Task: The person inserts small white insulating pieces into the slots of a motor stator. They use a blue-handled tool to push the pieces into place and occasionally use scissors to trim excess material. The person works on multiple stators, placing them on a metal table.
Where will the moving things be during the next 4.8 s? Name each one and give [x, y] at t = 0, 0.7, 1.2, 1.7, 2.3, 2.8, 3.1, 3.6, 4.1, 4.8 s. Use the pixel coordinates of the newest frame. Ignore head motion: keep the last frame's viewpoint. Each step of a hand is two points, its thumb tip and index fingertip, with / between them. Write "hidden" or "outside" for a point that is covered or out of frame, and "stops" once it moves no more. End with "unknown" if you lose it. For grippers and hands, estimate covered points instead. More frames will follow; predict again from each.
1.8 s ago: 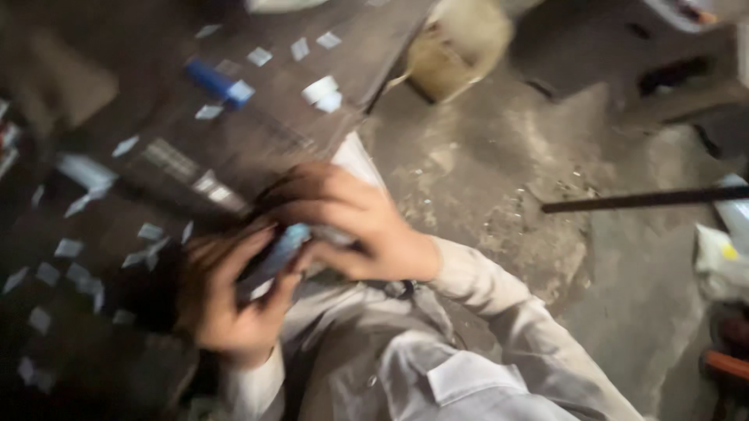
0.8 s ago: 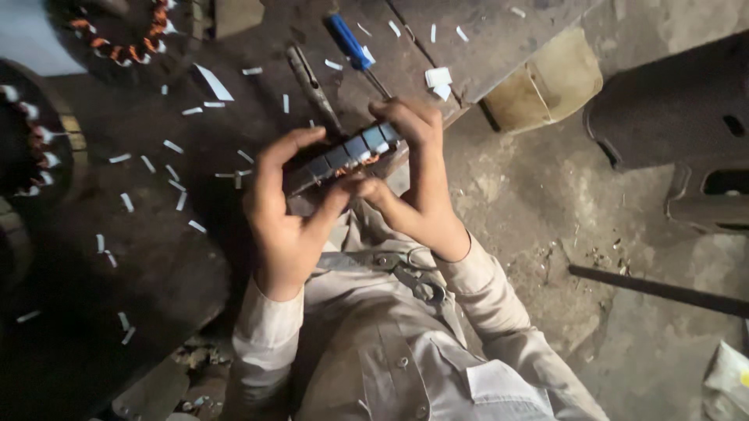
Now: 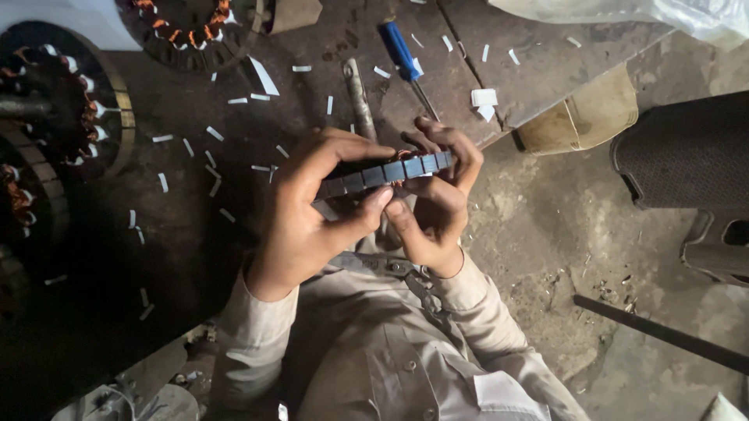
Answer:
motor stator with copper windings and shaft: [384, 174] [372, 137] [397, 139] stops
large metal scissors: [397, 268] [397, 268] [395, 272] [417, 290] [434, 196] [421, 197] [421, 196] [422, 200] [420, 206] [384, 284]
small white insulating piece: [486, 112] [486, 112] [497, 125] [511, 140] [412, 125] [407, 123] [412, 125] [421, 129] [383, 132] [385, 168]
left hand: [384, 190]/[382, 152] [351, 112]/[340, 95] [490, 125]/[495, 118] [508, 147]/[515, 134] [396, 131]/[390, 108] [400, 141]/[395, 112] [398, 140]/[395, 113] [397, 141]/[397, 117] [369, 141]/[365, 115] [371, 168]/[361, 157]
right hand: [387, 204]/[417, 179] [394, 168]/[414, 129] [426, 313]/[420, 286] [435, 327]/[435, 304] [411, 254]/[426, 214] [392, 257]/[415, 206] [389, 258]/[416, 201] [388, 258]/[418, 205] [407, 260]/[436, 248] [426, 226]/[458, 180]

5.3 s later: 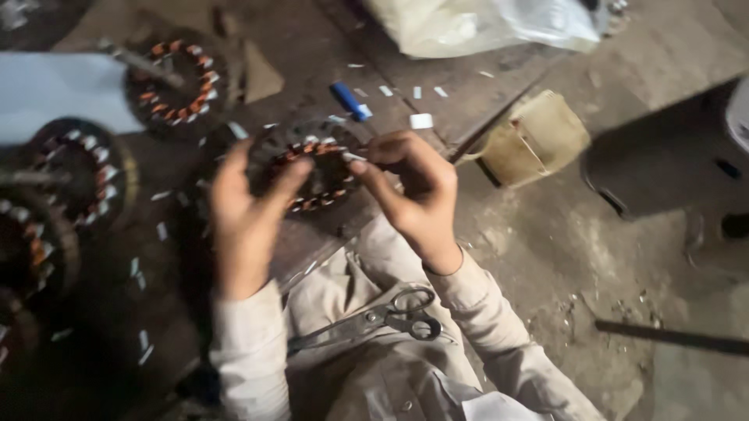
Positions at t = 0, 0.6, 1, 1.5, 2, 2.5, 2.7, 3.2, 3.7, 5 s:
motor stator with copper windings and shaft: [310, 170] [315, 179] [319, 176] [320, 185] [323, 182] [321, 181] [315, 194] [337, 220] [328, 169] [320, 166]
small white insulating piece: [351, 158] [338, 188] [335, 185] [345, 192] [344, 188] [339, 184] [322, 200] hidden hidden hidden
left hand: [299, 162]/[269, 130] [322, 195]/[311, 161] [319, 194]/[309, 163] [325, 198]/[314, 166] [327, 196]/[316, 163] [331, 217]/[310, 167] [331, 206]/[300, 176] [349, 245]/[324, 212] [341, 181]/[303, 152] [362, 217]/[368, 202]
right hand: [355, 169]/[370, 163] [356, 189]/[353, 186] [348, 187]/[349, 196] [362, 195]/[358, 194] [365, 196]/[351, 192] [363, 201]/[343, 187] [353, 212]/[369, 157] [352, 241]/[371, 196] [394, 138]/[394, 109] [409, 250]/[415, 233]

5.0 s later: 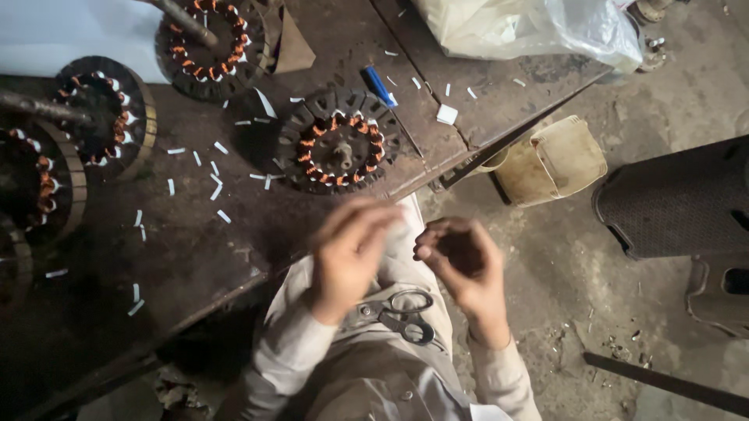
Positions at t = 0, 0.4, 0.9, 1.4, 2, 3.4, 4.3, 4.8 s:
motor stator with copper windings and shaft: [339, 145] [339, 145] [339, 145] [339, 145] [339, 145] [339, 145] [348, 165] [365, 171]
large metal scissors: [366, 311] [370, 316] [378, 321] [408, 336] [374, 220] [409, 312] [374, 337] [374, 337]
small white insulating piece: hidden hidden hidden [321, 147] [337, 141] [335, 156] [384, 149] [409, 196]
left hand: [385, 217]/[395, 202] [311, 153]/[330, 117] [317, 162]/[344, 125] [316, 149]/[310, 133] [321, 151]/[311, 132] [327, 159]/[323, 140] [339, 157]/[303, 123] [371, 196]/[358, 158]
right hand: [423, 259]/[432, 243] [405, 341]/[400, 323] [416, 359]/[410, 308] [436, 361]/[437, 342] [362, 279]/[397, 257] [421, 331]/[427, 315] [392, 156]/[399, 145] [421, 201]/[434, 201]

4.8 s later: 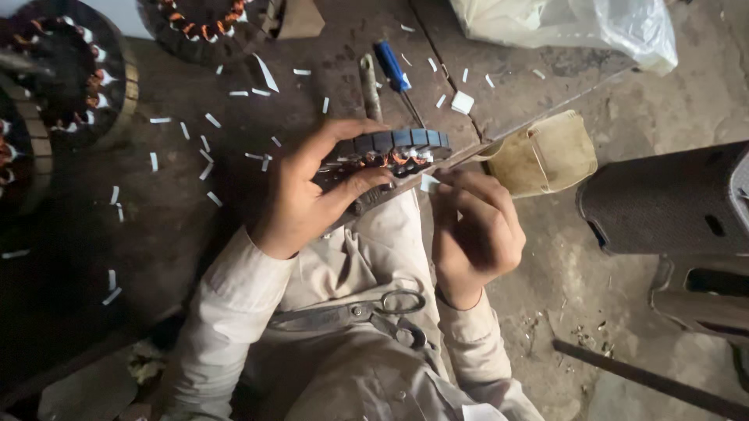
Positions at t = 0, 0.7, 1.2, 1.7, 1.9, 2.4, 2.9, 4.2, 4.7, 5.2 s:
blue-handled screwdriver: [398, 80] [398, 80] [398, 80] [398, 80] [398, 80] [398, 80] [398, 80] [539, 159] [531, 149] [528, 208]
small white insulating piece: [428, 182] [416, 175] [409, 182] [406, 186] [414, 198] hidden hidden hidden hidden hidden
left hand: [386, 178]/[376, 134] [394, 182]/[389, 140] [396, 187]/[389, 139] [393, 187]/[391, 141] [394, 188]/[392, 141] [390, 186]/[384, 138] [376, 173]/[365, 130] [382, 181]/[367, 136] [384, 183]/[371, 136] [389, 184]/[380, 138]
right hand: [440, 189]/[457, 191] [427, 181]/[436, 184] [427, 197]/[424, 183] [421, 201]/[428, 188] [436, 220]/[451, 209] [548, 332]/[550, 323] [485, 113]/[485, 101] [524, 164]/[606, 123] [514, 151]/[571, 111] [496, 192]/[538, 178]

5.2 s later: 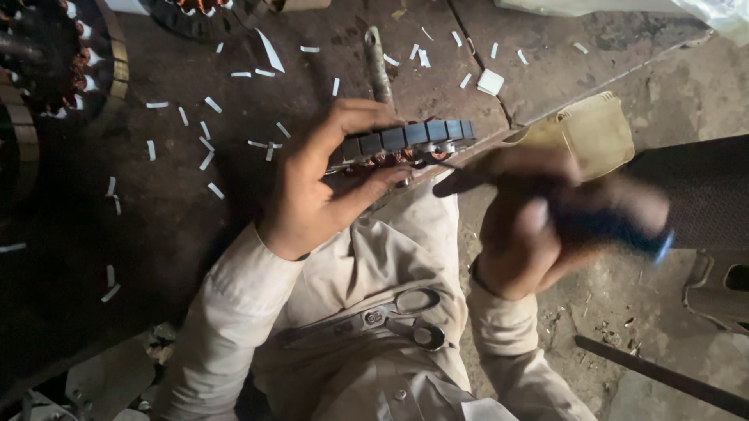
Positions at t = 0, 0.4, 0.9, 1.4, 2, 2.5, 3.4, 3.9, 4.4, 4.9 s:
motor stator with copper windings and shaft: [400, 141] [401, 144] [412, 160] [408, 149] [394, 145] [384, 150] [403, 138] [399, 136] [402, 133] [390, 138]
blue-handled screwdriver: [568, 214] [554, 233] [519, 234] [318, 221] [575, 130] [490, 93] [583, 412] [496, 362] [443, 251] [428, 244]
left hand: [402, 178]/[392, 125] [404, 177]/[390, 130] [412, 187]/[401, 138] [399, 170]/[392, 128] [397, 179]/[392, 125] [404, 172]/[387, 123] [408, 164]/[391, 122] [404, 159]/[382, 126] [392, 161]/[381, 124] [391, 176]/[379, 132]
right hand: [526, 191]/[578, 177] [503, 219]/[562, 200] [456, 225]/[475, 204] [340, 232]/[327, 178] [539, 149]/[571, 82] [433, 135]/[459, 87] [533, 297]/[542, 276] [529, 266]/[539, 257] [430, 162]/[424, 161] [437, 179]/[414, 154]

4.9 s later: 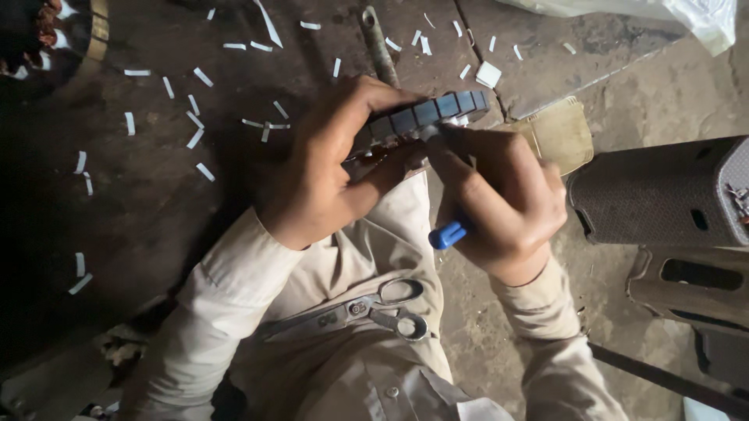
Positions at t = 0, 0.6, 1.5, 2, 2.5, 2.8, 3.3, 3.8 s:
blue-handled screwdriver: [452, 234] [456, 219] [505, 227] [507, 211] [514, 228] [487, 226] [487, 231] [468, 224]
small white insulating piece: [428, 133] [425, 133] [444, 144] [449, 145] [455, 147] [433, 138] [430, 140] [430, 130]
left hand: [410, 161]/[407, 113] [419, 156]/[410, 112] [429, 156]/[397, 120] [417, 156]/[395, 115] [418, 159]/[401, 112] [412, 163]/[401, 116] [411, 161]/[397, 117] [417, 158]/[398, 115]
right hand: [461, 167]/[442, 139] [456, 170]/[436, 138] [468, 155]/[473, 134] [458, 145]/[468, 133] [471, 147]/[489, 148] [459, 147]/[470, 138] [465, 150]/[454, 143] [448, 150]/[437, 139]

